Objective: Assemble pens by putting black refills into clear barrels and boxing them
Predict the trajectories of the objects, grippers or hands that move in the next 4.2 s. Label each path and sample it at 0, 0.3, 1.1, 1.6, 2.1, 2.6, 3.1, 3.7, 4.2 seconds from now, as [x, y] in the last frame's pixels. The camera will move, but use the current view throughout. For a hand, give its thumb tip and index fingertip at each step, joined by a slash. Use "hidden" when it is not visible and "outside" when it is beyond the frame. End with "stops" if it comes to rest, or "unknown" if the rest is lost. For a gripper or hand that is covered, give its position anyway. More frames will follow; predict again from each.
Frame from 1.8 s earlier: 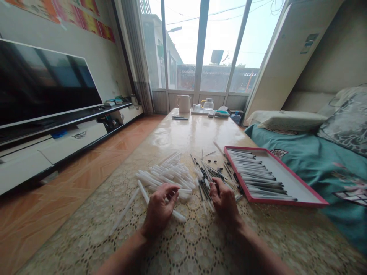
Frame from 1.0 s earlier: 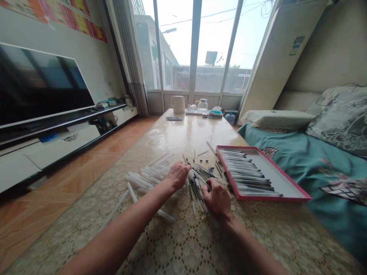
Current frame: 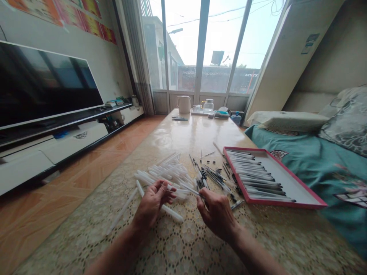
clear pen barrel: [191, 189] [193, 190] [187, 198] [185, 200] [187, 203] [189, 199] [196, 186] [187, 197] [199, 193]
left hand: [172, 184]/[170, 186] [179, 193]/[174, 186] [177, 190]/[174, 196] [179, 192]/[176, 200] [182, 196]/[178, 204] [183, 194]/[182, 198] [181, 191]/[182, 187] [182, 191]/[182, 197] [182, 193]/[184, 189]
right hand: [200, 198]/[201, 203] [200, 198]/[201, 203] [198, 206]/[198, 209] [193, 202]/[196, 207] [195, 205]/[201, 216] [195, 203]/[198, 214] [206, 192]/[204, 199] [196, 201]/[198, 204] [214, 201]/[209, 203]

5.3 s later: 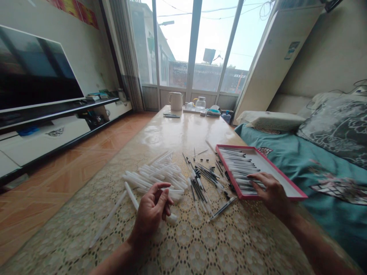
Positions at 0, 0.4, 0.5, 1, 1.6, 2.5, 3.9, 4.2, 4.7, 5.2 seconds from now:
clear pen barrel: hidden hidden hidden [181, 186] [167, 189] [165, 191] [166, 192] [160, 185] stops
black pen refill: hidden hidden hidden hidden hidden [213, 178] [181, 192] hidden hidden hidden
left hand: [171, 190]/[171, 187] [157, 182]/[156, 180] [157, 182]/[155, 181] [168, 187]/[169, 191] [169, 189]/[171, 188] [163, 187]/[164, 188] [171, 189]/[172, 188] [160, 187]/[162, 183] stops
right hand: [249, 181]/[245, 178] [196, 193]/[191, 191] [188, 194]/[184, 192] [195, 190]/[192, 190] [200, 183]/[198, 183] [215, 181]/[214, 180] [193, 188]/[188, 187] [197, 182]/[191, 178] [195, 188]/[191, 186] [205, 180]/[199, 176]

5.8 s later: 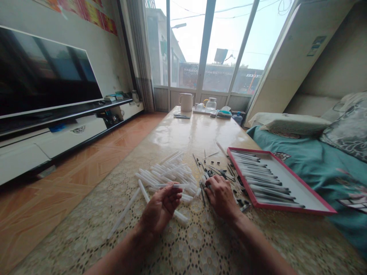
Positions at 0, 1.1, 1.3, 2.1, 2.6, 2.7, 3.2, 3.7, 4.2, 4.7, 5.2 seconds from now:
clear pen barrel: [172, 186] [176, 188] [177, 189] [179, 189] [179, 190] [179, 190] [180, 191] [180, 191] [205, 174] [214, 171] [212, 172]
small black pen end cap: [205, 184] [196, 189] [196, 190] [197, 192] [197, 191] [198, 193] [198, 194] [198, 194] hidden hidden hidden
left hand: [172, 187]/[175, 185] [181, 188]/[181, 187] [183, 188]/[182, 188] [184, 189]/[183, 189] [184, 189]/[184, 189] [184, 189]/[184, 189] [185, 189]/[184, 190] [184, 189]/[185, 190] [187, 196]/[186, 189] [201, 197]/[202, 196] [198, 191]/[204, 190]
right hand: [208, 187]/[206, 187] [196, 193]/[197, 191] [196, 191]/[196, 192] [199, 192]/[198, 202] [198, 193]/[197, 198] [198, 192]/[198, 202] [199, 191]/[200, 203] [198, 194]/[198, 203] [210, 183]/[207, 183] [221, 180]/[216, 180] [219, 183]/[213, 180]

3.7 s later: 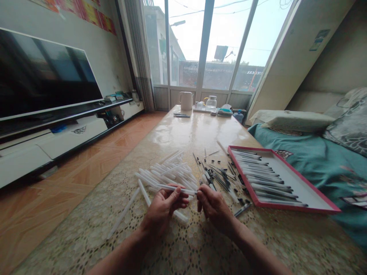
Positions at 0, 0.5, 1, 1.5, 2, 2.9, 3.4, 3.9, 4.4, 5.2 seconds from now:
clear pen barrel: [179, 190] [205, 173] [214, 170] [212, 171] [192, 187] [189, 191] [193, 196] [209, 172] [253, 155] [241, 149]
left hand: [183, 189]/[184, 190] [187, 195]/[186, 188] [201, 196]/[202, 195] [198, 190]/[205, 190] [175, 182]/[172, 182] [185, 190]/[183, 191] [187, 195]/[185, 194] [181, 186]/[180, 179] [179, 184]/[178, 180] [175, 182]/[174, 179]
right hand: [198, 193]/[198, 203] [210, 182]/[207, 182] [221, 179]/[216, 179] [219, 182]/[214, 179] [201, 196]/[199, 200] [198, 195]/[199, 197] [200, 198]/[201, 207] [217, 180]/[212, 180] [262, 158]/[261, 157] [249, 148]/[245, 148]

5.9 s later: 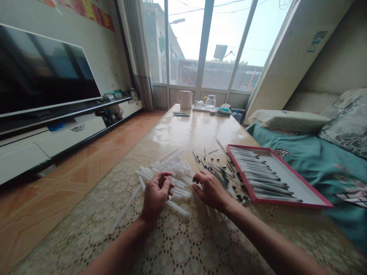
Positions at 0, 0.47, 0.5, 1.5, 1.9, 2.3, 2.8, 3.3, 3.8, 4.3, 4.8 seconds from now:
clear pen barrel: [185, 177] [189, 176] [190, 178] [175, 181] [170, 178] [174, 180] [176, 178] [175, 180] [175, 180] [177, 181] [181, 183]
black pen refill: hidden hidden hidden [223, 177] [196, 183] [194, 185] hidden hidden hidden hidden hidden
small black pen end cap: hidden hidden hidden hidden hidden hidden hidden hidden [209, 176] [204, 180] [199, 185]
left hand: [173, 177]/[173, 176] [179, 181]/[179, 180] [180, 181]/[180, 181] [175, 180]/[176, 181] [167, 176]/[169, 176] [174, 177]/[174, 178] [174, 180]/[176, 177] [176, 180]/[177, 179] [177, 180]/[177, 180] [178, 180]/[178, 180] [182, 182]/[182, 182]
right hand: [196, 185]/[194, 184] [204, 184]/[201, 186] [204, 184]/[202, 186] [226, 180]/[225, 183] [206, 188]/[203, 190] [203, 190]/[199, 189] [219, 174]/[215, 179] [208, 189]/[206, 186] [214, 180]/[208, 177] [205, 184]/[205, 182] [198, 189]/[199, 188]

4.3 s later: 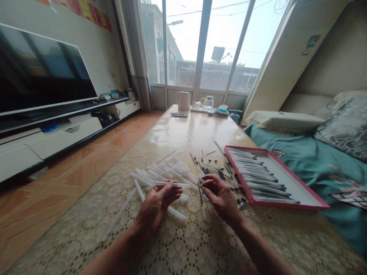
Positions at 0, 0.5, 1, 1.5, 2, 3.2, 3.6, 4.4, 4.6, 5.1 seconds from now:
clear pen barrel: [173, 184] [177, 186] [177, 187] [176, 186] [177, 187] [178, 188] [177, 190] [211, 167] stops
small black pen end cap: [201, 183] [195, 188] [196, 189] [196, 188] [196, 190] [197, 192] [195, 194] hidden hidden hidden
left hand: [175, 183]/[175, 183] [179, 185]/[178, 185] [181, 187]/[181, 187] [180, 186]/[180, 186] [180, 186]/[181, 186] [181, 187]/[182, 187] [185, 191]/[186, 190] [194, 183]/[198, 187] [195, 181]/[197, 185] [194, 182]/[196, 189]
right hand: [202, 187]/[202, 184] [194, 192]/[196, 191] [194, 191]/[196, 192] [196, 191]/[195, 192] [196, 192]/[196, 199] [197, 192]/[196, 200] [194, 196]/[192, 195] [216, 177]/[213, 178] stops

